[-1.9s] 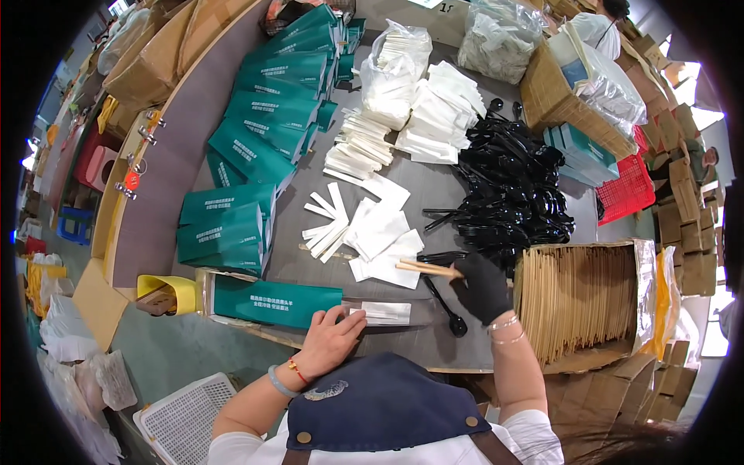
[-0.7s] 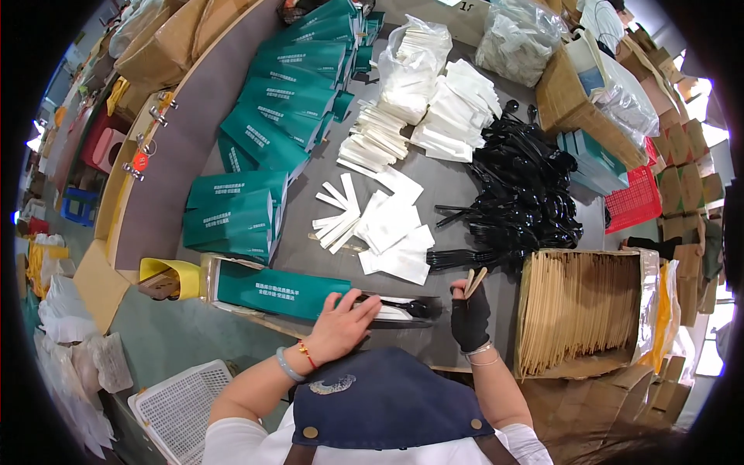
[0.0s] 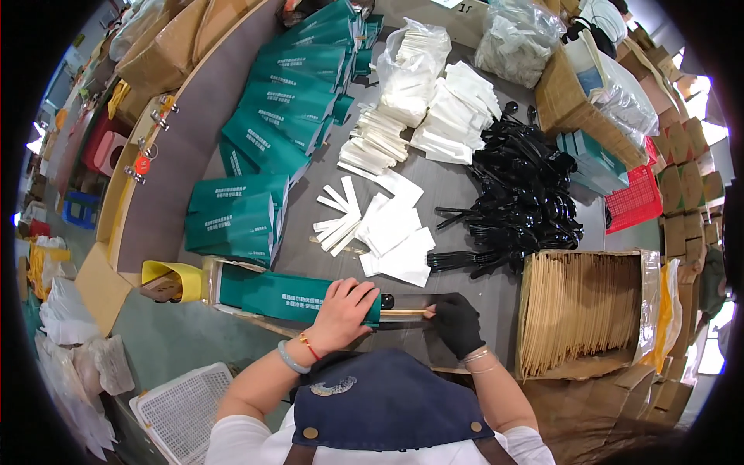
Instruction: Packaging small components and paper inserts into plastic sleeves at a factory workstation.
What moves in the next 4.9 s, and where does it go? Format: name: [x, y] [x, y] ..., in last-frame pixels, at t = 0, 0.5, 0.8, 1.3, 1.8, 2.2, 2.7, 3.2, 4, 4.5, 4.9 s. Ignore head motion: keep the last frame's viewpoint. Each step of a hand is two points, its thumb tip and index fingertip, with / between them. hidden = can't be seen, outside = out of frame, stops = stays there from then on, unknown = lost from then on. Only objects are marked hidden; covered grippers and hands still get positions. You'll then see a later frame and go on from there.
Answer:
metal loading scoop: [407, 306] [406, 308] [417, 296] [373, 311] [403, 308] stops
teal printed sleeve: [309, 300] [295, 295] [235, 193] stops
teal printed sleeve: hidden hidden [295, 297] [284, 295] [292, 304] [292, 304] [292, 304] [292, 304] [282, 295] [311, 301] [309, 301]
pair of wooden chopsticks: hidden hidden hidden hidden hidden [562, 311] [498, 245] [434, 248] [399, 313] [403, 316] hidden
black plastic spoon: hidden hidden hidden hidden hidden hidden hidden [446, 264] [391, 301] [389, 302] hidden
white napkin with toothpick packet: hidden hidden hidden hidden [340, 224] [405, 258] [406, 259] [389, 308] [379, 311] hidden hidden
left hand: [371, 330]/[382, 293] [358, 315]/[375, 304] [312, 265]/[307, 236] [353, 306]/[326, 264] [329, 233]/[324, 232] [387, 270]/[392, 256] [387, 270]/[395, 257] [372, 313]/[375, 301] [343, 329]/[349, 296] [369, 325]/[379, 291] [370, 313]/[383, 305]
right hand: [420, 318]/[422, 311] [412, 324]/[420, 296] [431, 322]/[448, 292] [381, 331]/[388, 298] [553, 316]/[564, 313] [559, 329]/[566, 326] [514, 279]/[518, 273] [457, 258]/[463, 252] [432, 318]/[423, 300] [415, 317]/[417, 312] [400, 322]/[410, 294]

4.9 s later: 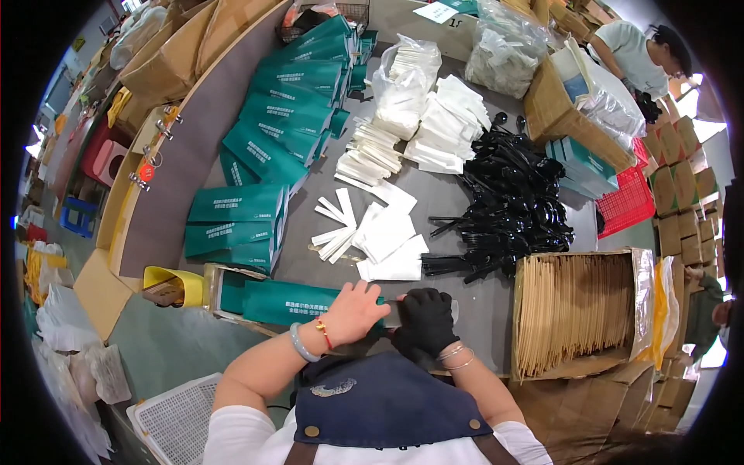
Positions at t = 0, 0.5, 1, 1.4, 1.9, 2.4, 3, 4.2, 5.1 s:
metal loading scoop: [395, 312] [405, 304] [366, 311] [409, 311] stops
teal printed sleeve: [308, 306] [243, 193] stops
teal printed sleeve: hidden [283, 298] [285, 297] [289, 300] [289, 300] [289, 300] [289, 300] [289, 300] [309, 302]
pair of wooden chopsticks: hidden hidden hidden hidden hidden [577, 310] [464, 272] [380, 304] [378, 318]
black plastic spoon: hidden hidden hidden hidden hidden hidden [480, 278] [388, 306] hidden
white napkin with toothpick packet: hidden hidden hidden [342, 237] [401, 266] [398, 266] [397, 269] [376, 317] hidden
left hand: [367, 318]/[379, 310] [348, 307]/[327, 269] [351, 297]/[331, 262] [332, 247]/[325, 244] [382, 275]/[383, 262] [379, 272]/[384, 255] [380, 274]/[384, 263] [351, 338]/[359, 316] [371, 324]/[385, 296]
right hand: [396, 326]/[405, 299] [417, 330]/[431, 299] [365, 329]/[373, 296] [546, 318]/[558, 315] [555, 330]/[560, 326] [567, 326]/[567, 327] [492, 276]/[490, 267] [408, 317]/[406, 302] [386, 322]/[388, 312]

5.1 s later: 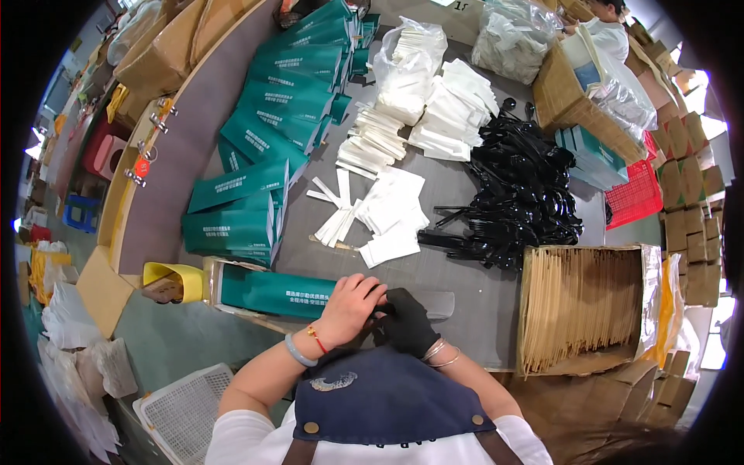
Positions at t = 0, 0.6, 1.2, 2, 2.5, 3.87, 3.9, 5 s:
metal loading scoop: [428, 305] [417, 294] [370, 307] [394, 307] [394, 307] [394, 307] [394, 307] [412, 293]
teal printed sleeve: [308, 296] [238, 190] [238, 190] [238, 190] [238, 190] [238, 190] [238, 190] hidden
teal printed sleeve: hidden [294, 297] [281, 291] [282, 294] [282, 294] [282, 294] [282, 293] [234, 189]
pair of wooden chopsticks: hidden hidden hidden [575, 308] [460, 244] [394, 311] [392, 310] hidden
black plastic spoon: hidden hidden hidden hidden [462, 256] [380, 301] [380, 301] hidden
white napkin with toothpick packet: hidden hidden hidden [353, 223] [392, 252] [371, 308] [371, 308] hidden
left hand: [373, 317]/[387, 289] [306, 259]/[303, 235] [349, 278]/[334, 249] [357, 249]/[355, 243] [373, 264]/[376, 249] [344, 324]/[346, 291] [344, 324]/[345, 290] [309, 263]/[304, 237]
right hand: [388, 315]/[390, 304] [439, 319]/[452, 287] [376, 322]/[380, 287] [568, 322]/[571, 322] [473, 260]/[478, 251] [433, 319]/[422, 302] [431, 319]/[419, 303] [427, 317]/[442, 286]

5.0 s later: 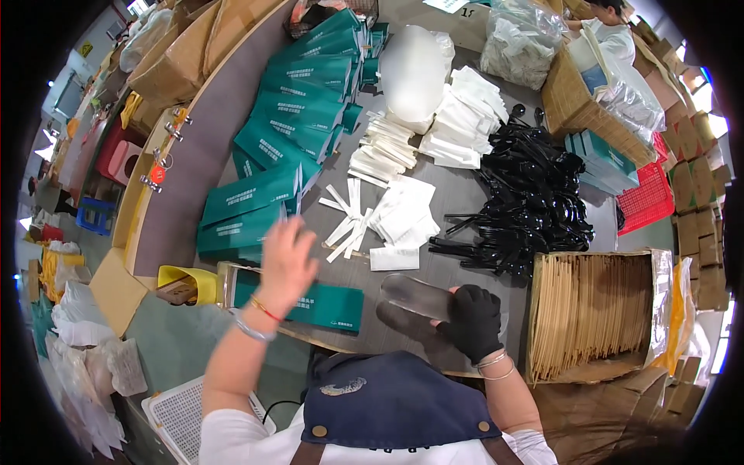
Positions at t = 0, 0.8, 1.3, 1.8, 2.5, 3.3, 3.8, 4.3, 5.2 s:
metal loading scoop: [423, 300] [406, 314] [406, 314] [406, 314] [406, 314] [404, 311] [415, 306] [375, 313] [412, 313]
teal printed sleeve: [305, 302] [305, 302] [305, 302] [305, 302] [294, 298] [318, 304] [247, 197] stops
pair of wooden chopsticks: hidden hidden [576, 317] [476, 256] [409, 313] hidden hidden hidden hidden
black plastic spoon: hidden hidden hidden [479, 269] [398, 305] hidden hidden hidden hidden
white napkin with toothpick packet: [394, 258] [394, 258] [397, 259] [402, 312] [387, 317] hidden hidden hidden hidden
left hand: [320, 269]/[316, 244] [337, 254]/[332, 250] [381, 268]/[381, 250] [383, 320]/[391, 305] [355, 331]/[360, 302] [374, 325]/[393, 310] [345, 295]/[334, 262] [361, 302]/[342, 266] [383, 268]/[387, 262]
right hand: [437, 324]/[452, 294] [496, 298]/[509, 286] [572, 334]/[576, 332] [496, 273]/[498, 268] [437, 324]/[429, 307] [402, 330]/[411, 303] [432, 329]/[445, 299] [379, 333]/[383, 297] [569, 339]/[572, 340]

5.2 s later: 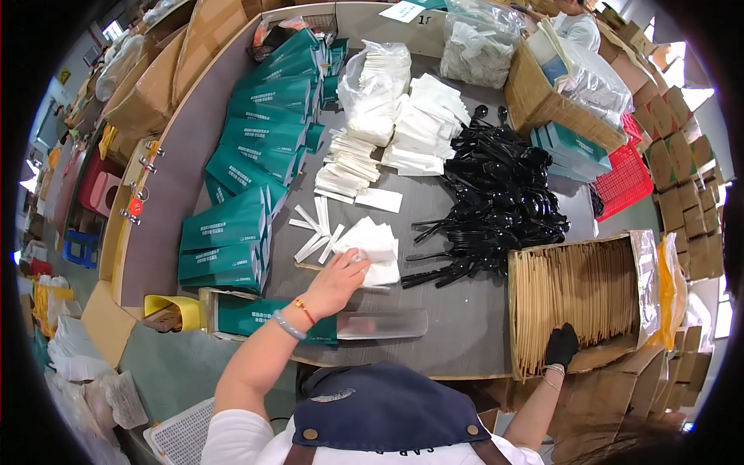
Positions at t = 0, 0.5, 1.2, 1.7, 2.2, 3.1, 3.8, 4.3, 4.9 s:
teal printed sleeve: [273, 319] [273, 319] [273, 319] [273, 319] [273, 319] [274, 317] [298, 320] [279, 317] [217, 238]
pair of wooden chopsticks: hidden [429, 256] [447, 222] [398, 276] [412, 265] [386, 325] [382, 328] hidden hidden
black plastic spoon: hidden hidden hidden hidden [426, 279] [380, 314] [371, 315] hidden hidden
white napkin with toothpick packet: [377, 273] [372, 279] [376, 283] [384, 307] [374, 274] [361, 324] hidden hidden hidden
left hand: [358, 281]/[361, 275] [357, 294]/[357, 275] [360, 290]/[361, 277] [372, 316]/[370, 307] [365, 289]/[364, 280] [339, 347]/[338, 313] [360, 341]/[366, 306] [338, 330]/[351, 322] [348, 322]/[315, 286]
right hand: [558, 331]/[561, 331] [456, 280]/[459, 268] [459, 247]/[458, 235] [423, 289]/[427, 286] [433, 285]/[434, 281] [430, 329]/[423, 313] [393, 329]/[394, 323] [399, 340]/[405, 307] [413, 340]/[419, 308]

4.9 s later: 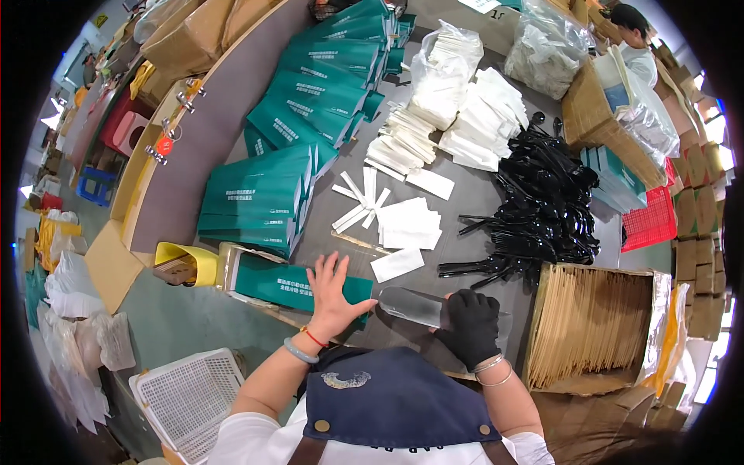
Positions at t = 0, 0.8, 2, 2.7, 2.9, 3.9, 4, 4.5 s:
teal printed sleeve: [300, 287] [301, 287] [301, 287] [301, 287] [302, 287] [318, 293] [323, 293] [327, 294]
pair of wooden chopsticks: hidden hidden [460, 265] [415, 274] [469, 300] [408, 314] [405, 313] hidden
black plastic spoon: hidden hidden [463, 273] [413, 301] [406, 299] [402, 301] [402, 300] hidden
white napkin with toothpick packet: [398, 264] [398, 264] [410, 280] [410, 311] [399, 308] hidden hidden hidden
left hand: [371, 303]/[344, 260] [367, 223]/[366, 220] [393, 285]/[389, 278] [388, 333]/[403, 312] [374, 327]/[388, 304] [385, 324]/[401, 294] stops
right hand: [436, 332]/[448, 300] [539, 292]/[542, 284] [474, 274]/[479, 266] [438, 297]/[443, 288] [472, 308]/[475, 304] [430, 314]/[434, 310] [419, 310]/[424, 306] [393, 316]/[404, 306]

